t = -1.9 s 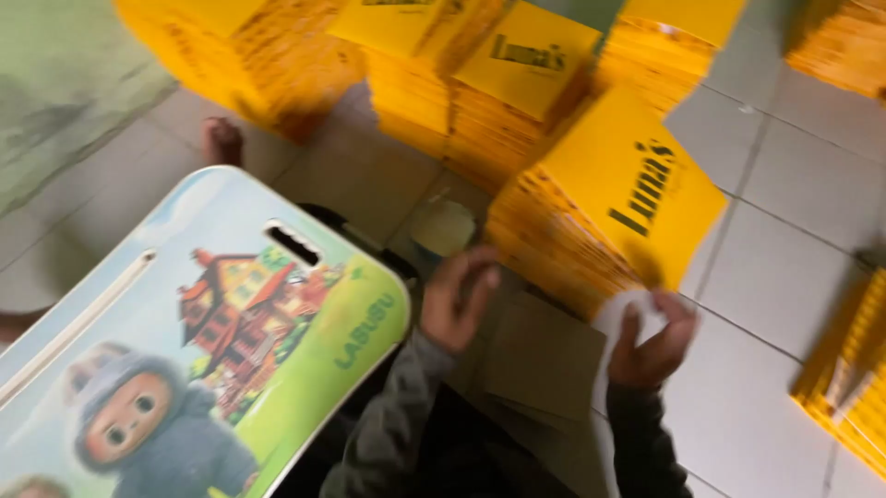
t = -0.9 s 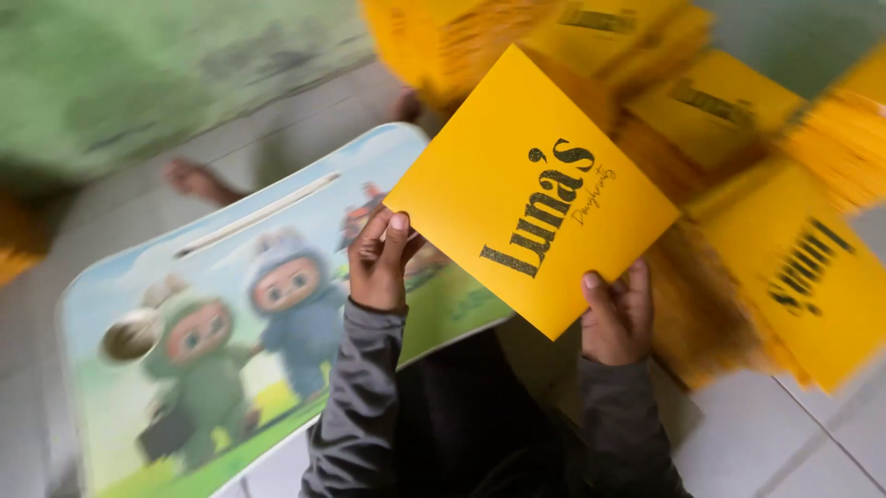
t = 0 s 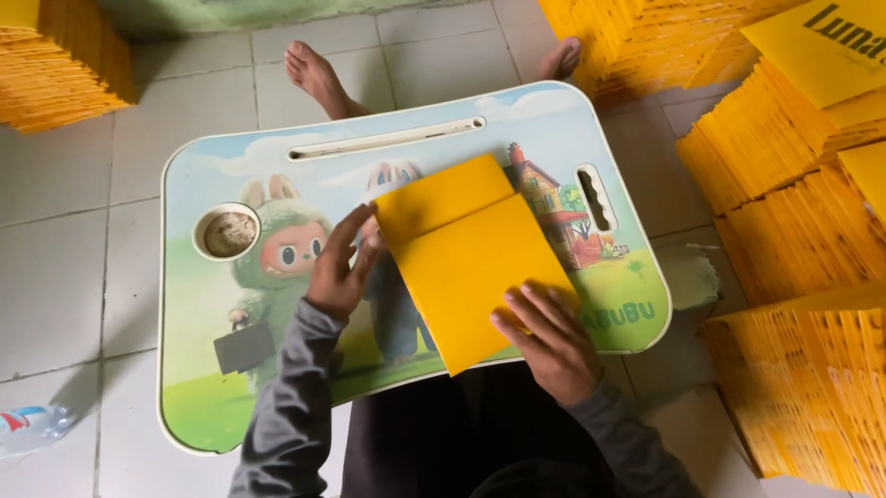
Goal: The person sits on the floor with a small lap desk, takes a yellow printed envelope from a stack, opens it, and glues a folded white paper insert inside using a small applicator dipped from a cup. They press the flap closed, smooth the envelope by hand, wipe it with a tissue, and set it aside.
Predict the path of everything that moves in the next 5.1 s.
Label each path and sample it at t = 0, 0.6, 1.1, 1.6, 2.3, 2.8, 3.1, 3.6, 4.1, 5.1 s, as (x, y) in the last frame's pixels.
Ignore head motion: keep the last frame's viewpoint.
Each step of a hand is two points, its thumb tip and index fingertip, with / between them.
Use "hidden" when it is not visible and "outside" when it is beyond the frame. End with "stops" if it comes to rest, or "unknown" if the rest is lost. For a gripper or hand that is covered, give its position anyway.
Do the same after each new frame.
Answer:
yellow printed envelope with white inside: (473, 263) (479, 255) (482, 273) (484, 266) (482, 273) (485, 271) (493, 275) stops
grey cardboard insert: (692, 443) (692, 443) (692, 443) (692, 443) (692, 443) (692, 443) (692, 443) (692, 443) (661, 362) (647, 384)
left hand: (378, 237)/(372, 203) (400, 265)/(421, 240) (395, 214)/(403, 206) (352, 181)/(384, 218) (388, 241)/(382, 202) (459, 296)/(467, 258) (455, 291)/(463, 255) (455, 294)/(467, 264) (451, 293)/(457, 259) (465, 319)/(469, 287)
right hand: (517, 326)/(490, 314) (597, 301)/(589, 280) (536, 362)/(525, 332) (544, 349)/(597, 265) (543, 317)/(565, 273) (534, 311)/(511, 274) (519, 297)/(501, 271) (741, 484)/(802, 492) (642, 389)/(695, 406) (630, 421)/(630, 411)

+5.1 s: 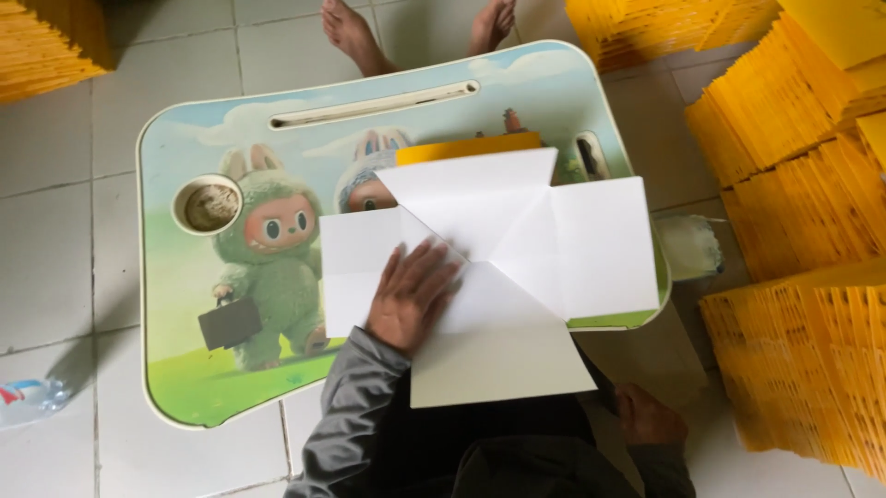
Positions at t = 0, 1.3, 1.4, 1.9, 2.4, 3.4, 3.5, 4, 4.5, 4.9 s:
yellow printed envelope with white inside: (479, 263) (485, 270) (488, 271) (485, 268) (481, 266) (445, 279) stops
grey cardboard insert: (640, 362) (480, 270) (483, 271) (482, 268) (479, 265) (442, 279) stops
left hand: (453, 294)/(457, 262) (444, 290)/(426, 253) (457, 296)/(445, 258) (464, 298)/(446, 252) (455, 289)/(432, 248) (443, 316)/(429, 269) (443, 316)/(429, 270) (449, 320)/(430, 267) (454, 316)/(444, 265) (454, 313)/(448, 264)
right hand: (623, 400)/(624, 390) (509, 341)/(491, 317) (523, 330)/(506, 305) (524, 300)/(512, 257) (528, 291)/(515, 241) (496, 304)/(480, 251) (497, 303)/(481, 252) (497, 300)/(484, 250) stops

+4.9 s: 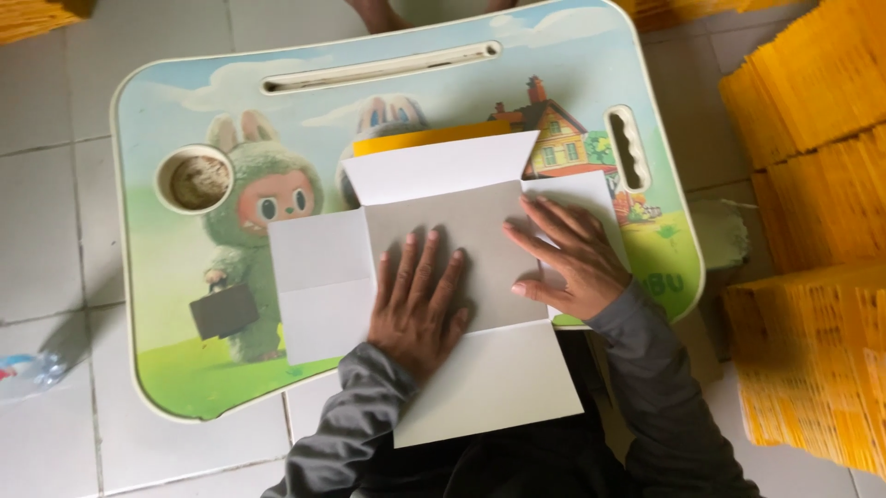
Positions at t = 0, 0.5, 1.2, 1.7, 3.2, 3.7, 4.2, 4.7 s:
left hand: (468, 305)/(464, 251) (474, 306)/(471, 253) (515, 289)/(515, 235) (522, 284)/(538, 235) stops
right hand: (516, 290)/(504, 229) (518, 288)/(505, 227) (559, 279)/(550, 236) (703, 270)/(722, 264) (687, 251)/(695, 255) (706, 248)/(729, 227) (719, 234)/(722, 229) (729, 218)/(715, 195)

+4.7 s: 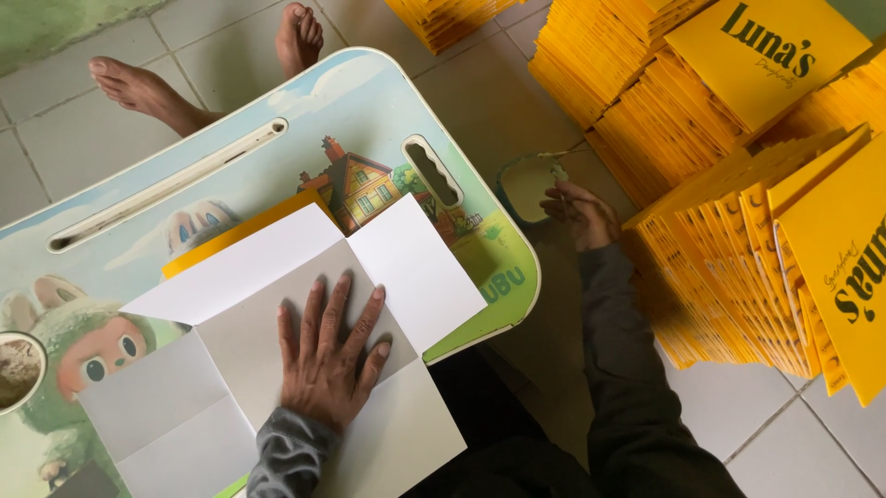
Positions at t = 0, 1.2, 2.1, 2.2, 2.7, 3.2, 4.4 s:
small blue-tipped glue applicator: (559, 177) (550, 195) (543, 204) (544, 210) (570, 209) (419, 282) (370, 232)
left hand: (389, 345)/(378, 290) (388, 343)/(377, 287) (388, 343)/(376, 287) (388, 343)/(376, 287) (390, 341)/(378, 286) (400, 344)/(382, 289) (389, 347)/(401, 291)
right hand: (576, 203)/(560, 185) (560, 193)/(563, 191) (567, 212)/(566, 205) (570, 219)/(573, 215) (606, 224)/(601, 213) (453, 272)/(450, 262) (377, 218)/(370, 215)

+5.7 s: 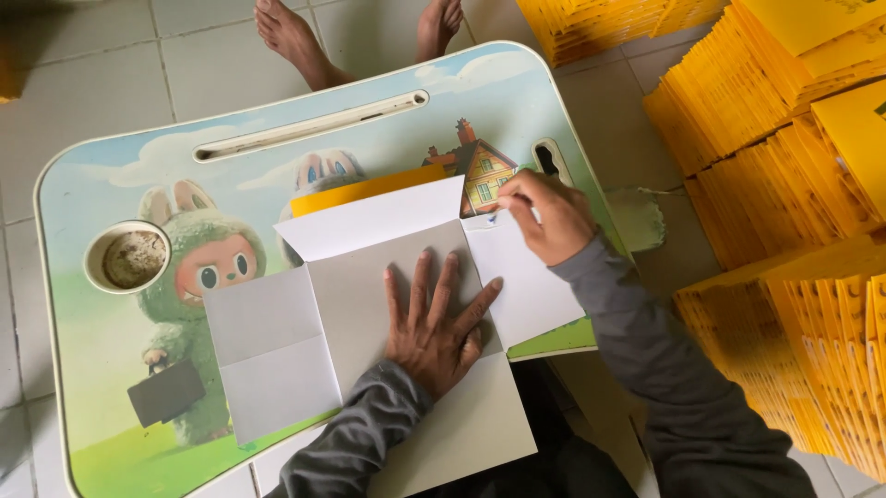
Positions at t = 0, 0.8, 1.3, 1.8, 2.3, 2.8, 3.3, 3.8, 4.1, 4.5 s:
small blue-tipped glue applicator: (501, 212) (539, 205) (504, 217) (488, 219) (558, 205) (560, 239) (543, 204) (574, 267) (545, 205) (582, 298)
right hand: (506, 198)/(500, 193) (553, 190)/(549, 187) (518, 201)/(515, 199) (504, 203)/(503, 199) (589, 184)/(585, 177) (572, 225)/(563, 225) (552, 197)/(546, 192) (586, 256)/(577, 256) (558, 199)/(552, 195) (599, 290)/(589, 292)

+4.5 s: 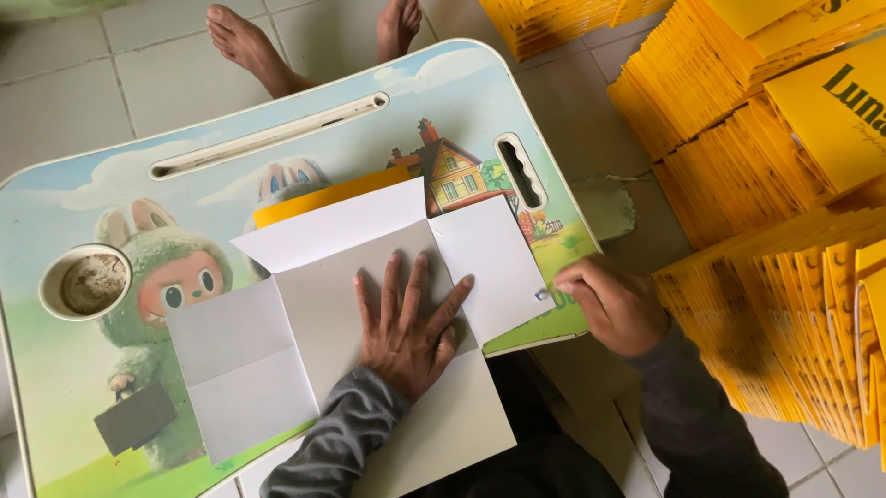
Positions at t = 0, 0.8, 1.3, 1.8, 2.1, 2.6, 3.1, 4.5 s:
small blue-tipped glue applicator: (554, 289) (465, 215) (446, 219) (549, 299) (504, 335) (503, 330) (652, 264) (613, 289)
right hand: (569, 281)/(560, 283) (471, 201)/(467, 199) (451, 205)/(447, 205) (575, 302)/(558, 296) (524, 343)/(512, 350) (518, 365)/(510, 356) (699, 276)/(703, 270) (613, 257)/(606, 246)

